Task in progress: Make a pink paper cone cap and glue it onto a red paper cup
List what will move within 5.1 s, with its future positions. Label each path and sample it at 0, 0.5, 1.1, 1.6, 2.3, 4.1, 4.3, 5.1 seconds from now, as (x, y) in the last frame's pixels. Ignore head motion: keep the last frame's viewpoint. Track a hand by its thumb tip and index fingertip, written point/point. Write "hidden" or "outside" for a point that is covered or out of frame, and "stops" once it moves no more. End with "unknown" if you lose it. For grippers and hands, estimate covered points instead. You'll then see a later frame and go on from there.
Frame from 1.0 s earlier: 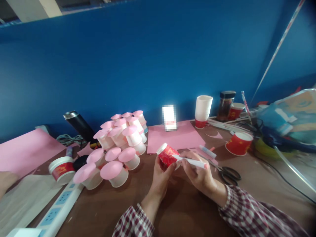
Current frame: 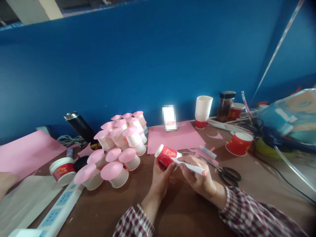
white marker pen: (190, 167) (191, 164) (192, 163) (193, 163) (191, 163) (193, 161) (198, 154) (188, 158)
left hand: (175, 163)/(169, 153) (175, 162)/(169, 153) (175, 162)/(167, 153) (175, 163)/(168, 154) (175, 163)/(168, 153) (176, 164)/(168, 153) (175, 163)/(168, 152) (169, 162)/(161, 152)
right hand: (184, 163)/(178, 162) (185, 160)/(181, 161) (187, 160)/(182, 161) (185, 161)/(182, 160) (184, 161)/(180, 159) (186, 158)/(182, 160) (191, 152)/(186, 154) (182, 157)/(179, 151)

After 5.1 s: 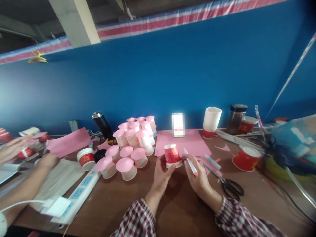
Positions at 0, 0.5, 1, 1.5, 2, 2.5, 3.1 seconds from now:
red paper cup: (172, 155) (175, 155) (175, 156) (175, 156) (176, 158) (173, 165) (171, 166)
left hand: (174, 165)/(167, 155) (178, 168)/(168, 154) (176, 169)/(168, 155) (175, 170)/(169, 155) (176, 166)/(170, 159) (180, 170)/(171, 159) (179, 169)/(171, 158)

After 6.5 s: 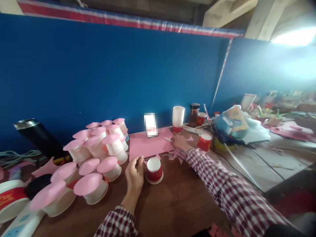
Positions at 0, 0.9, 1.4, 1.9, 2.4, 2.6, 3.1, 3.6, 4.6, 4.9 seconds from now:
red paper cup: (155, 170) (155, 170) (155, 170) (154, 168) (152, 169) (152, 168) (159, 175) (160, 175) (137, 184) (137, 184)
white marker pen: hidden (172, 141) (172, 141) (172, 141) (172, 141) (172, 141) (172, 141) (172, 141) (166, 134) (168, 134)
glue stick: hidden (185, 151) (185, 157) (191, 149) stops
left hand: (142, 157)/(143, 158) (136, 159)/(136, 152) (152, 176)/(147, 163) (156, 175)/(146, 159) (153, 177)/(143, 160) (153, 177)/(143, 160) (161, 184)/(149, 162) (162, 187)/(151, 163) (142, 191)/(122, 172) (130, 200)/(113, 180)

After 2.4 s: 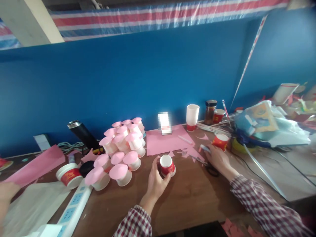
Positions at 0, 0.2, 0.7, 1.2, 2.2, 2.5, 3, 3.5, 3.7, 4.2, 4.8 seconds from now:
red paper cup: (167, 165) (167, 165) (172, 171) (173, 170) (155, 176) stops
white marker pen: (186, 140) (186, 140) (186, 140) (186, 140) (180, 133) (182, 133) (187, 135) (192, 136) stops
left hand: (168, 172)/(159, 157) (167, 172)/(158, 157) (175, 179)/(164, 159) (175, 181)/(165, 160) (158, 182)/(142, 165) (149, 188)/(136, 171) unknown
right hand: (207, 150)/(206, 149) (206, 151)/(206, 148) (179, 179)/(177, 158) (177, 178)/(175, 161) (175, 134)/(176, 130) (179, 134)/(179, 130) (178, 141)/(180, 134) (182, 139)/(182, 135) (170, 144)/(171, 142) (184, 153)/(182, 152) (208, 149)/(211, 151)

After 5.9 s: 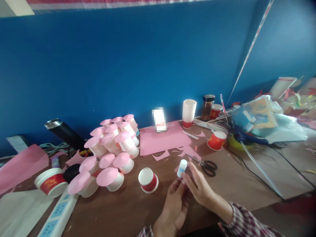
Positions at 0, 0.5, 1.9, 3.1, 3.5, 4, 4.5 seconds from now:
glue stick: (182, 169) (190, 175) (205, 150) (203, 146) stops
curved pink paper scrap: (161, 156) (161, 156) (161, 156) (161, 156) (161, 156) (167, 167) (167, 166)
bunch of pink paper scraps: (191, 153) (191, 153) (191, 153) hidden hidden (186, 154) (182, 157)
left hand: (186, 179)/(186, 175) (175, 173)/(176, 168) (185, 189)/(185, 182) (157, 128)/(157, 128) (160, 153)/(162, 152) (187, 197)/(189, 184) (189, 186)/(182, 169)
right hand: (184, 172)/(181, 169) (199, 179)/(194, 172) (210, 154)/(208, 147) (175, 142)/(175, 139) (170, 148)/(168, 145) (183, 169)/(175, 166) (186, 152)/(188, 154)

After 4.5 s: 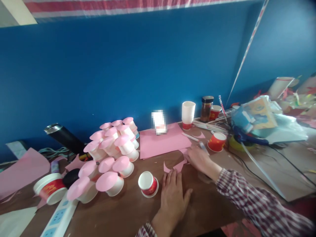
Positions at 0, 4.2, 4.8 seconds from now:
red paper cup: (148, 184) (148, 184) (155, 178)
left hand: (190, 190)/(182, 172) (153, 153)/(154, 156) (154, 154)/(155, 155)
right hand: (186, 154)/(189, 157) (161, 166)/(159, 156) (160, 189)/(156, 167)

